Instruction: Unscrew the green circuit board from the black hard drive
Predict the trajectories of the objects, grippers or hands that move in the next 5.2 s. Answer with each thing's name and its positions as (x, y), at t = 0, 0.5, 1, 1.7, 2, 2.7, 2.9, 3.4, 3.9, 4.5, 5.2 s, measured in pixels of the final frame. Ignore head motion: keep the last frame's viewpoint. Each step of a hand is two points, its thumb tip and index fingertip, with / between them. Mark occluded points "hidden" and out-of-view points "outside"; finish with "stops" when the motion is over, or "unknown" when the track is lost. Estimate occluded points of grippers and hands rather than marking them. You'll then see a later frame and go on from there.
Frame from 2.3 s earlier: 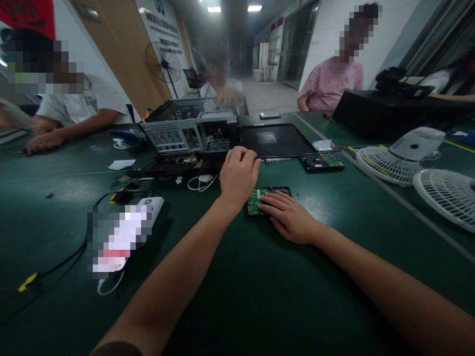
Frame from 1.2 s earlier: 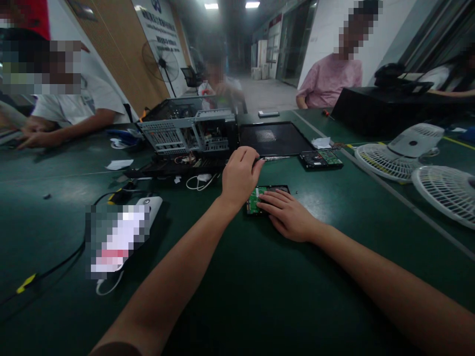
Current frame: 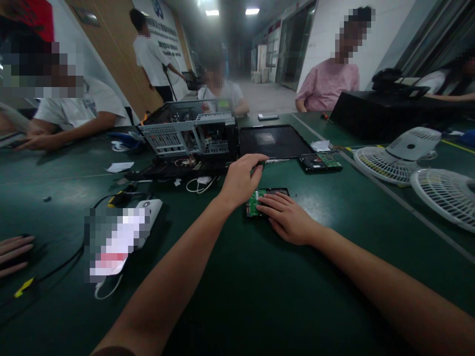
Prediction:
dark-handled screwdriver: (255, 169) (247, 167) (244, 155) hidden hidden hidden hidden hidden hidden hidden (247, 170)
left hand: (260, 165)/(270, 159) (256, 164)/(263, 158) (241, 156)/(253, 152) (260, 197)/(259, 186) (260, 201)/(256, 193) (259, 207)/(250, 199) (263, 210)/(253, 202) (264, 210)/(253, 205) (261, 202)/(251, 205) (264, 199)/(245, 213) (251, 175)/(257, 167)
right hand: (272, 219)/(255, 208) (272, 219)/(256, 209) (303, 188)/(302, 189) (297, 194)/(298, 193) (297, 195)/(298, 195) (286, 193)/(287, 194) (272, 200)/(271, 200) (267, 201)/(268, 202) (273, 201)/(272, 199) (270, 232)/(267, 226) (267, 217)/(268, 202)

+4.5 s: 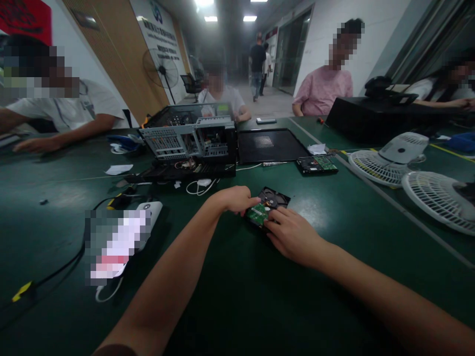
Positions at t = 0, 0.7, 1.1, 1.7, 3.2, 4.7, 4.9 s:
dark-handled screwdriver: hidden (247, 173) (248, 168) (257, 172) stops
left hand: (264, 201)/(245, 215) (252, 178)/(257, 170) (256, 173)/(261, 161) (265, 176)/(266, 167) (262, 172)/(268, 160) (270, 172)/(264, 167) (273, 173)/(262, 168)
right hand: (270, 234)/(267, 228) (266, 219)/(268, 204) (266, 220)/(268, 213) (271, 221)/(268, 211) stops

